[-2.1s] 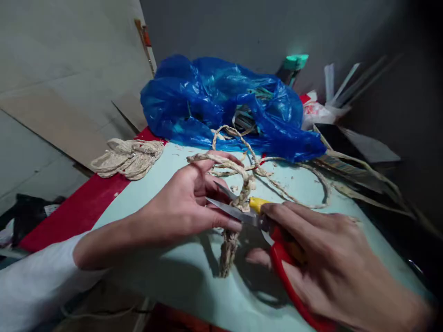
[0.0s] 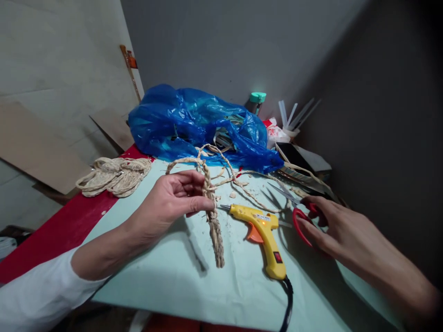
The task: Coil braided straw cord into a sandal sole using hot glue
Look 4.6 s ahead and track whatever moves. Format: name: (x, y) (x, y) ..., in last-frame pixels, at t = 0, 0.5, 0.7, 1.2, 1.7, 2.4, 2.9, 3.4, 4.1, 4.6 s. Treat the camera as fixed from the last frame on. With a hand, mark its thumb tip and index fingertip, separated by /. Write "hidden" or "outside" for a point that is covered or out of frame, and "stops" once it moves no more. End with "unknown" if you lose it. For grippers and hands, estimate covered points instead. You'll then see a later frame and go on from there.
braided straw sole with trailing cord: (213, 217) (220, 221) (221, 221) (219, 225) (215, 218) (220, 214) (220, 200) (220, 204) (226, 205) (224, 209)
left hand: (219, 209)/(205, 187) (226, 221)/(216, 202) (224, 224)/(214, 202) (225, 227)/(220, 214) (222, 211)/(214, 199) (218, 196)/(221, 188) (214, 198)/(228, 181) (218, 202)/(223, 201) (213, 193)/(223, 187) (222, 203)/(233, 200)
right hand: (296, 217)/(303, 205) (244, 211)/(239, 200) (225, 213)/(224, 207) (230, 212)/(231, 224) (266, 204)/(283, 228) (251, 253)/(240, 241) (221, 212)/(217, 220) (217, 214)/(217, 221) (221, 203)/(216, 232) (222, 204)/(217, 239)

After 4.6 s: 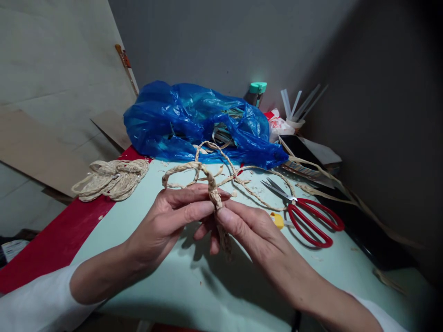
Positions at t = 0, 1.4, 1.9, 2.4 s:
braided straw sole with trailing cord: (220, 212) (219, 233) (217, 229) (177, 157)
left hand: (218, 206)/(230, 202) (224, 210)/(214, 220) (226, 206)/(221, 208) (189, 143)/(187, 148)
right hand: (217, 207)/(214, 245) (241, 224)/(220, 217) (306, 196)/(307, 229) (272, 250)/(281, 220)

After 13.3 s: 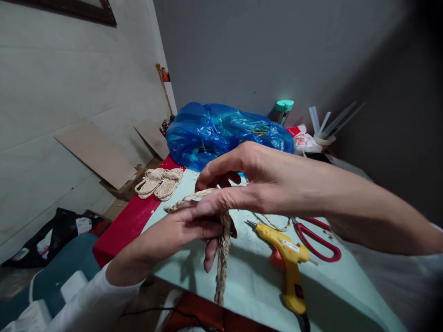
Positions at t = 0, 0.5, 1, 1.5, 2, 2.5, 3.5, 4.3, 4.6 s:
braided straw sole with trailing cord: (224, 249) (232, 236) (250, 240) (260, 236) (260, 230) (261, 234) (260, 223) (313, 216) (341, 205)
left hand: (227, 228)/(228, 239) (238, 211)/(241, 214) (252, 212)/(251, 221) (262, 209)/(258, 216) (260, 203)/(256, 210) (257, 205)/(257, 215) (258, 197)/(252, 199) (249, 289)/(257, 278) unknown
right hand: (198, 201)/(206, 205) (262, 210)/(247, 215) (278, 238)/(259, 231) (276, 239)/(263, 234) (281, 239)/(265, 232) (281, 247)/(266, 235) (277, 234)/(261, 220) (320, 225)/(310, 219) (332, 208)/(345, 200)

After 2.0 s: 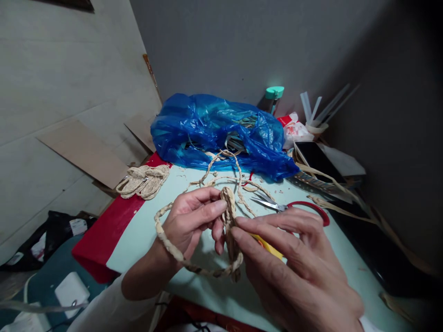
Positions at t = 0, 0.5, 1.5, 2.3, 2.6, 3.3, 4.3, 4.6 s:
braided straw sole with trailing cord: (230, 232) (232, 236) (233, 224) (285, 216) (315, 203) (271, 207) (280, 219) (269, 212)
left hand: (232, 201)/(231, 209) (231, 203)/(231, 214) (232, 194)/(228, 196) (228, 291)/(239, 277) unknown
right hand: (254, 241)/(234, 234) (253, 250)/(235, 238) (249, 235)/(232, 221) (292, 225)/(281, 219) (307, 206)/(317, 197) (260, 214)/(278, 196) (258, 223)/(272, 225) (257, 216)/(265, 214)

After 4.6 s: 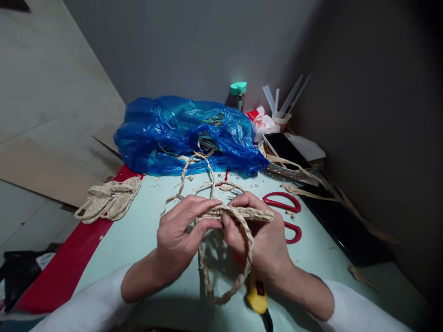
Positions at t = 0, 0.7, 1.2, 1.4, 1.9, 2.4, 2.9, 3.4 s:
braided straw sole with trailing cord: (235, 214) (237, 221) (241, 215) (239, 203) (236, 208) (256, 185) (229, 207) (205, 214)
left hand: (213, 215)/(222, 208) (173, 171)/(171, 170) (188, 181)/(192, 201) (194, 196)/(211, 189) (224, 215)/(220, 230) (199, 192)/(208, 192) (223, 212)/(218, 194) (198, 209)/(197, 208)
right hand: (222, 222)/(230, 218) (228, 226)/(223, 214) (232, 221)/(229, 210) (231, 210)/(228, 204) (230, 214)/(227, 208) (250, 189)/(247, 197) (224, 216)/(224, 205) (232, 214)/(227, 211)

